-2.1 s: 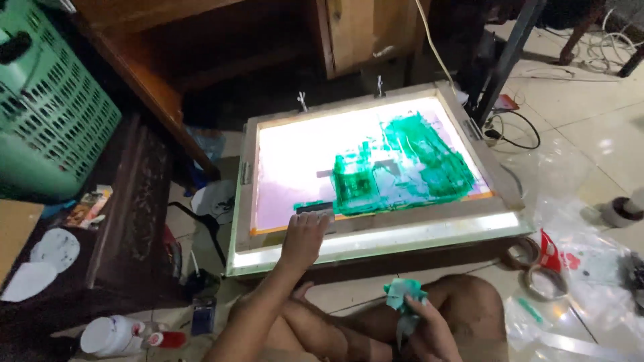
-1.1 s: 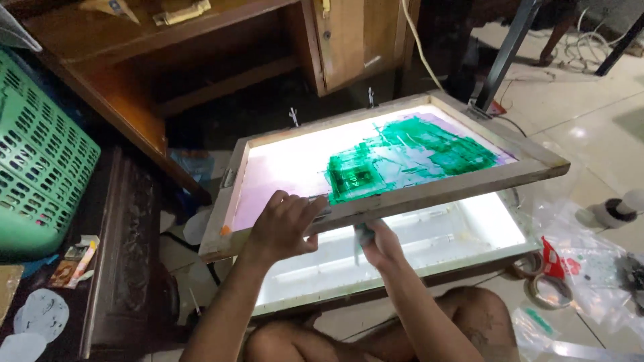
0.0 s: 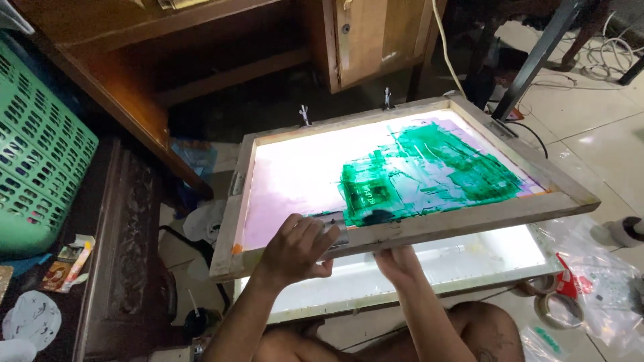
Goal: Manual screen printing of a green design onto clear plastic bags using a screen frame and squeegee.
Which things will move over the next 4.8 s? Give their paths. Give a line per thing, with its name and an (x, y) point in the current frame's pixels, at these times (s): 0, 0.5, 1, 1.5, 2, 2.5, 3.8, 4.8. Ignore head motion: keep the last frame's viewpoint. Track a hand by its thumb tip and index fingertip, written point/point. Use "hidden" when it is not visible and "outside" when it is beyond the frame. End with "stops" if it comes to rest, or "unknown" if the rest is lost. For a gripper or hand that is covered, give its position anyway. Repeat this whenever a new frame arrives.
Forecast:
wooden screen printing frame: (388, 176) (389, 177) (383, 177) (388, 183) (390, 183) (384, 178) (383, 196) (387, 202)
small metal squeegee: (330, 228) (329, 228) (327, 226) (331, 230) (332, 234) (327, 229) (329, 250) (331, 256)
green-stained rag: (378, 221) hidden hidden hidden hidden hidden (422, 339) outside
left hand: (330, 253)/(342, 222) (328, 252)/(339, 221) (328, 249)/(337, 218) (330, 254)/(339, 224) (333, 257)/(342, 228) (332, 254)/(336, 227) (328, 272)/(338, 237) (333, 276)/(333, 253)
right hand: (403, 235)/(404, 231) (408, 237)/(407, 231) (410, 239)/(407, 233) (409, 245)/(405, 237) (412, 246)/(405, 237) (415, 241)/(405, 231) (423, 322)/(404, 300) outside/(419, 338)

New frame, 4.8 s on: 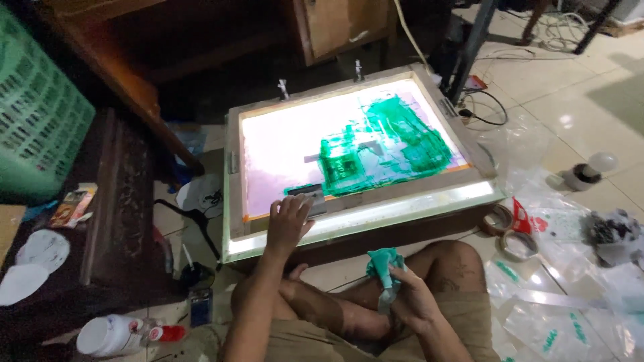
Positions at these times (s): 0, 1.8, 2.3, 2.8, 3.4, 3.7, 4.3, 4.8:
green-stained rag: (385, 269) (344, 280) stops
cup of dark ink: (194, 278) (196, 285) (196, 282) (195, 279) (186, 274) (275, 241) (328, 206) (331, 174)
plastic ink spoon: (187, 257) (187, 257) (187, 257) (187, 257) (201, 248) (301, 223) (330, 184) (341, 133)
left hand: (311, 220)/(309, 199) (209, 297)/(186, 301) unknown
right hand: (392, 271)/(379, 258) (353, 285)/(355, 268) (362, 296)/(359, 281) (357, 295)/(355, 282) (335, 265)/(326, 239) (322, 227)/(317, 196) (335, 181)/(329, 177) (351, 123)/(347, 119)

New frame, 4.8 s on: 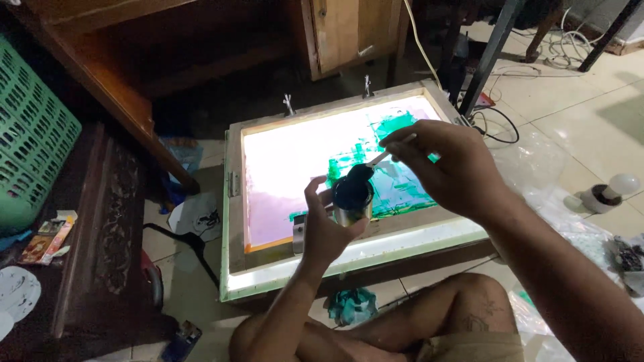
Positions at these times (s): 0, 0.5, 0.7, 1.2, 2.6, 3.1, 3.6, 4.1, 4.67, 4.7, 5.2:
small metal squeegee: (300, 231) (300, 231) (300, 231) (300, 231) (300, 231) (300, 231) (300, 231) (300, 231) (314, 226) (314, 227) (324, 223)
cup of dark ink: (352, 199) (320, 153) (304, 155) (305, 156) (328, 152) (331, 165) (254, 216) (176, 270) (181, 282) (181, 282) (182, 292)
plastic ink spoon: (376, 161) (358, 122) (356, 135) (356, 157) (362, 120) (337, 161) (274, 212) (189, 261) hidden hidden hidden
left hand: (365, 222)/(324, 180) (328, 173)/(300, 137) (310, 170)/(284, 139) (313, 173)/(285, 142) (328, 166)/(310, 133) (338, 186)/(310, 148) (272, 233)/(224, 208) (198, 268)/(149, 273) (200, 275)/(162, 289) (198, 273)/(161, 289) (193, 295)/(161, 314)
right hand: (393, 152)/(387, 147) (373, 102)/(369, 105) (372, 116)/(368, 119) (369, 142)/(366, 144) (386, 100)/(382, 103) (344, 157)/(344, 133) (333, 251)/(327, 232) (337, 233)/(350, 230) (322, 239)/(326, 244) (321, 239)/(326, 245) (333, 241)/(335, 239)

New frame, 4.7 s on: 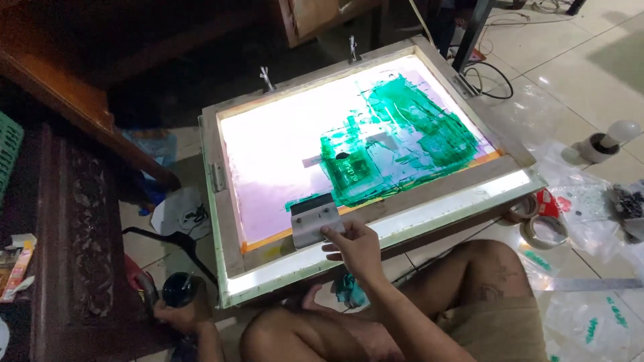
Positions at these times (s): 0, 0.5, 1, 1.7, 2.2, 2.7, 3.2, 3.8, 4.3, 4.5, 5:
wooden screen printing frame: (350, 153) (350, 153) (350, 153) (350, 153) (350, 153) (350, 153) (350, 153) (350, 153) (350, 153) (350, 153) (369, 145)
small metal squeegee: (316, 220) (327, 215) (368, 181) (346, 130) (334, 143) (335, 153) (350, 185) (362, 201) (368, 201) (372, 199) (376, 198)
left hand: (197, 279)/(160, 301) (196, 300)/(165, 325) (212, 321)/(172, 333) (389, 241)/(386, 225) (391, 216)/(383, 213) (388, 219)/(381, 214) (393, 230)/(376, 228) (382, 234)/(365, 233) (373, 228)/(373, 208) (373, 227)/(379, 205) (374, 224)/(382, 202)
right hand: (325, 232)/(331, 238) (338, 232)/(340, 230) (385, 198)/(402, 175) (361, 139)/(357, 124) (345, 147)/(340, 138) (348, 157)/(353, 151) (361, 185)/(366, 186) (381, 205)/(364, 204) (410, 224)/(383, 201) (424, 218)/(402, 191) (438, 204)/(415, 213)

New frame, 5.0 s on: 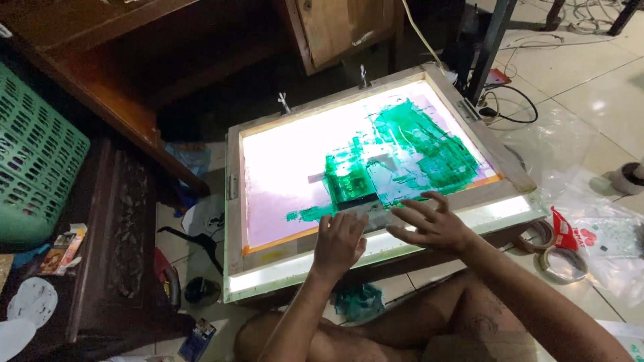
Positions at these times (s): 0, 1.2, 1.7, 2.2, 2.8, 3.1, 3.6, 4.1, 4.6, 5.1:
wooden screen printing frame: (360, 163) (369, 168) (369, 167) (368, 168) (356, 171) (352, 171) (333, 171) (328, 169) (327, 173) (324, 161)
small metal squeegee: (361, 212) (367, 206) (368, 203) (368, 203) (367, 203) (365, 204) (356, 208) (355, 207) (353, 210) (345, 213)
clear plastic bag with green print: hidden hidden hidden hidden (496, 202) (528, 219) (559, 293) (529, 345) (613, 300) (534, 308)
left hand: (359, 237)/(365, 216) (359, 220)/(360, 202) (355, 220)/(359, 200) (354, 221)/(360, 199) (356, 220)/(357, 202) (350, 222)/(356, 200) (356, 225)/(350, 208) (355, 227)/(349, 212) (347, 229)/(348, 213) (343, 229)/(340, 216)
right hand: (411, 221)/(389, 228) (371, 231)/(386, 205) (375, 210)/(382, 206) (436, 196)/(441, 204) (535, 217)/(531, 229) (557, 232)/(561, 245) (586, 298)/(588, 299) (527, 354)/(526, 354) (635, 291)/(638, 290) (548, 313)/(544, 315)

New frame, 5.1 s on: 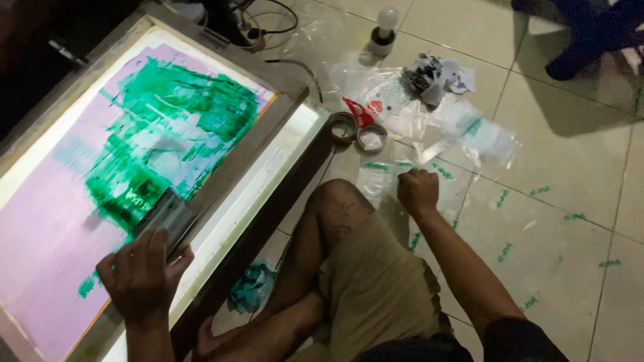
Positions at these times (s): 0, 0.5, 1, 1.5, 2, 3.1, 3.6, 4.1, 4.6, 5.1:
wooden screen printing frame: (116, 176) (120, 164) (142, 144) (142, 149) (140, 148) (114, 191) (94, 197) (81, 185) (69, 176) (75, 171)
small metal squeegee: (169, 223) (164, 228) (160, 222) (159, 226) (161, 225) (169, 229) (138, 212) (121, 190) (102, 176) (109, 171)
clear plastic bag with green print: (394, 181) (375, 193) (425, 211) (445, 231) (447, 232) hidden hidden hidden hidden hidden
clear plastic bag with green print: hidden hidden hidden hidden hidden (275, 216) (202, 278) (211, 260) (180, 232) (172, 227)
left hand: (182, 242)/(161, 233) (176, 244)/(158, 238) (174, 249)/(150, 246) (173, 252)/(148, 249) (174, 247)/(151, 241) (183, 248)/(163, 239) (140, 233)/(120, 216) (123, 225)/(95, 198) (107, 215)/(76, 187) (112, 211)/(78, 177)
right hand: (404, 178)/(403, 181) (375, 199)/(384, 193) (431, 209)/(432, 201) (453, 227)/(455, 219) (457, 228)/(455, 216) (302, 215)/(295, 203) (230, 268)/(225, 272) (233, 256)/(226, 256) (198, 227)/(196, 220) (200, 253)/(201, 215)

